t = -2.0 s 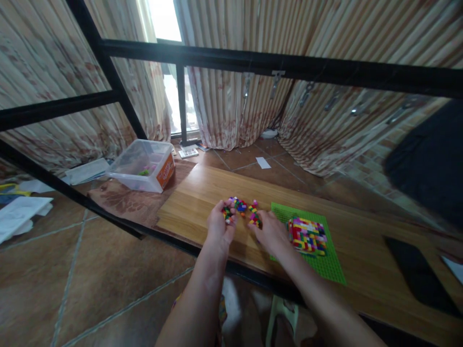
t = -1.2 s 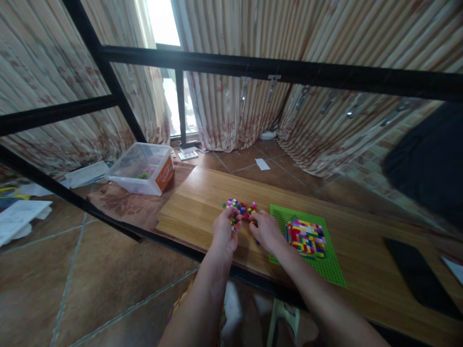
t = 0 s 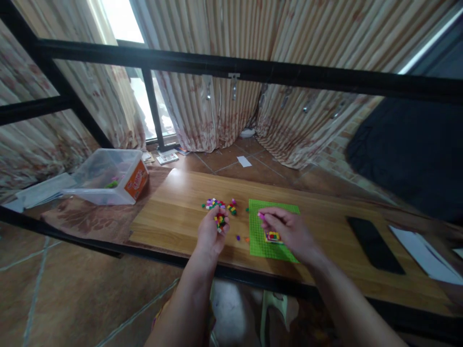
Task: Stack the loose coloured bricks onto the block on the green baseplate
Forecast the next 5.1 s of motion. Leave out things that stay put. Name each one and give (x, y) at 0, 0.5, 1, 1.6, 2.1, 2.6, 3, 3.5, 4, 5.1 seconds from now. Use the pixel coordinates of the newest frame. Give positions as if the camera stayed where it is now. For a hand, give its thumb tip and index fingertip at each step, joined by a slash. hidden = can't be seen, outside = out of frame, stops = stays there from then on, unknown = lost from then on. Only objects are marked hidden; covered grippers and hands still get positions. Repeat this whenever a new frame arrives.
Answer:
handful of coloured bricks: (220, 223) (254, 228) (259, 228) (258, 227) (260, 223) (258, 224) (265, 232) (268, 232) (256, 228) (257, 230)
pink brick: (262, 217) (287, 219) hidden hidden hidden hidden hidden hidden hidden hidden
left hand: (221, 207)/(222, 210) (256, 215)/(259, 220) (260, 215)/(264, 220) (255, 212)/(263, 217) (254, 209)/(265, 208) (253, 209)/(263, 210) (277, 219)/(271, 225) (281, 222)/(274, 227) (267, 214)/(263, 222) (269, 215)/(263, 223)
right hand: (263, 216)/(257, 216) (291, 221)/(285, 222) (281, 221)/(277, 222) (282, 220)/(283, 218) (281, 223)/(275, 222) (275, 223)/(270, 224) (278, 220)/(272, 222) (279, 221)/(274, 222) (282, 218)/(278, 219) (274, 221)/(276, 223)

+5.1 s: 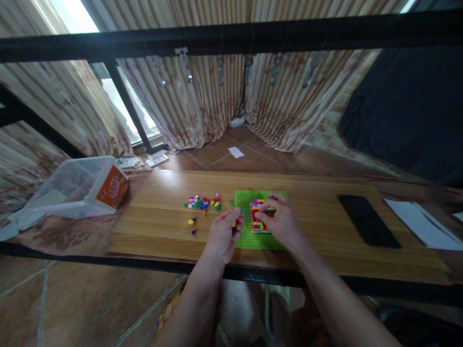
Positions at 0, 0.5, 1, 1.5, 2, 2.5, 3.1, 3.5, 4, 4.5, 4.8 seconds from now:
handful of coloured bricks: (234, 226) (242, 227) (243, 232) (227, 221) (228, 226) (235, 230) (242, 231) hidden hidden hidden hidden
left hand: (245, 209)/(242, 217) (253, 211)/(249, 218) (258, 217)/(253, 222) (236, 206)/(234, 214) (237, 209)/(236, 215) (246, 213)/(247, 218) (255, 215)/(253, 220) (253, 216)/(254, 220) (256, 217)/(258, 223) (256, 221)/(264, 226) (256, 223)/(266, 222)

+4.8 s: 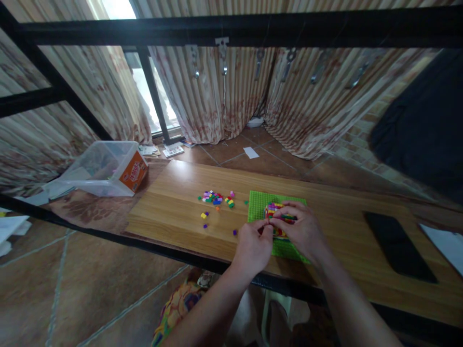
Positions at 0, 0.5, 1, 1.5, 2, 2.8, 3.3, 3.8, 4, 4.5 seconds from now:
handful of coloured bricks: hidden hidden (199, 208) (192, 211) (196, 210) (201, 210) (204, 208) (200, 207) (182, 207) (192, 214)
right hand: (271, 216)/(274, 217) (277, 213)/(277, 212) (250, 202)/(244, 203) (231, 189)/(234, 194) (223, 196)/(228, 200) (226, 187)/(230, 198) (198, 187)/(203, 202) (233, 160)/(228, 175) (235, 198)/(232, 200) (225, 203)/(221, 206)

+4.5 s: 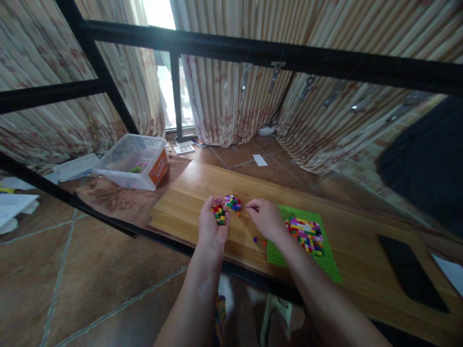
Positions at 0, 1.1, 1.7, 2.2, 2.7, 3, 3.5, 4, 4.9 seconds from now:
handful of coloured bricks: (219, 215) (227, 213) (276, 240) (283, 243) (283, 244) (275, 237) (271, 232) (279, 232) (284, 233)
left hand: (214, 198)/(221, 198) (224, 197)/(229, 200) (283, 224)/(286, 229) (294, 228)/(292, 231) (290, 226)/(292, 232) (279, 220)/(285, 225) (270, 215)/(280, 218) (273, 214)/(286, 213) (279, 215)/(293, 215)
right hand: (247, 208)/(243, 211) (261, 236)/(255, 239) (311, 235)/(300, 232) (298, 231)/(293, 235) (318, 229)/(311, 229) (304, 226)/(308, 218) (296, 226)/(304, 217) (312, 236)/(303, 225) (304, 237)/(297, 233)

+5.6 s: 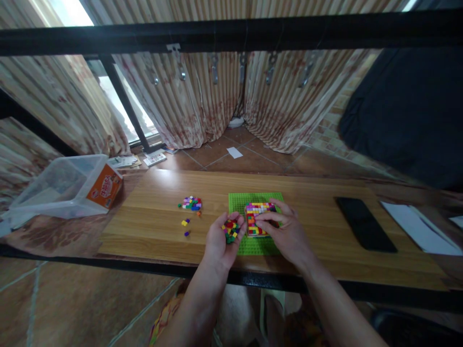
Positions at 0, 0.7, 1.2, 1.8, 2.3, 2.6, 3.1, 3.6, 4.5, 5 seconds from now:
handful of coloured bricks: (231, 230) (230, 230) (232, 227) (230, 234) (239, 236) (232, 226) (233, 227) (237, 228) hidden hidden
yellow brick: hidden hidden hidden (244, 224) hidden hidden hidden hidden (237, 217) (237, 216)
left hand: (229, 215)/(234, 215) (227, 214)/(233, 215) (226, 211)/(235, 209) (233, 216)/(238, 217) (247, 218)/(248, 227) (248, 217)/(247, 231) (249, 219)/(251, 233) (251, 220)/(253, 232) (239, 213)/(239, 223) (238, 212)/(239, 222)
right hand: (258, 219)/(257, 218) (256, 219)/(259, 215) (258, 223)/(251, 218) (248, 228)/(246, 225) (251, 221)/(248, 217) (252, 222)/(246, 219) (253, 221)/(249, 220) (254, 221)/(250, 221) (263, 221)/(257, 221) (263, 221)/(256, 221)

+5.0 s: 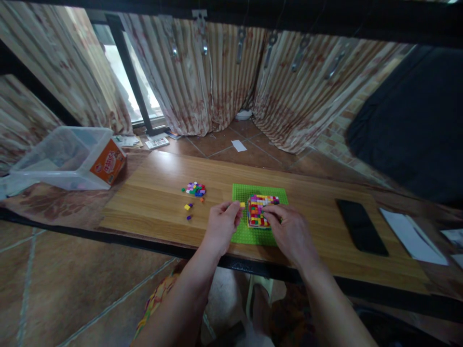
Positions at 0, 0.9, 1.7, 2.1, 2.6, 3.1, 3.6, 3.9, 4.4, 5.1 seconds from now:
left hand: (244, 200)/(243, 211) (243, 201)/(244, 212) (244, 202)/(243, 215) (252, 206)/(250, 217) (262, 207)/(260, 221) (246, 196)/(248, 207) (242, 192)/(248, 207) (239, 198)/(250, 206) (237, 199)/(247, 197) (247, 203)/(258, 197)
right hand: (266, 212)/(259, 212) (269, 210)/(266, 212) (264, 206)/(274, 196) (267, 205)/(271, 195) (268, 212)/(260, 212) (269, 211)/(265, 212) (266, 210)/(268, 208) (265, 210)/(267, 209) (270, 215)/(265, 215) (252, 213)/(246, 206)

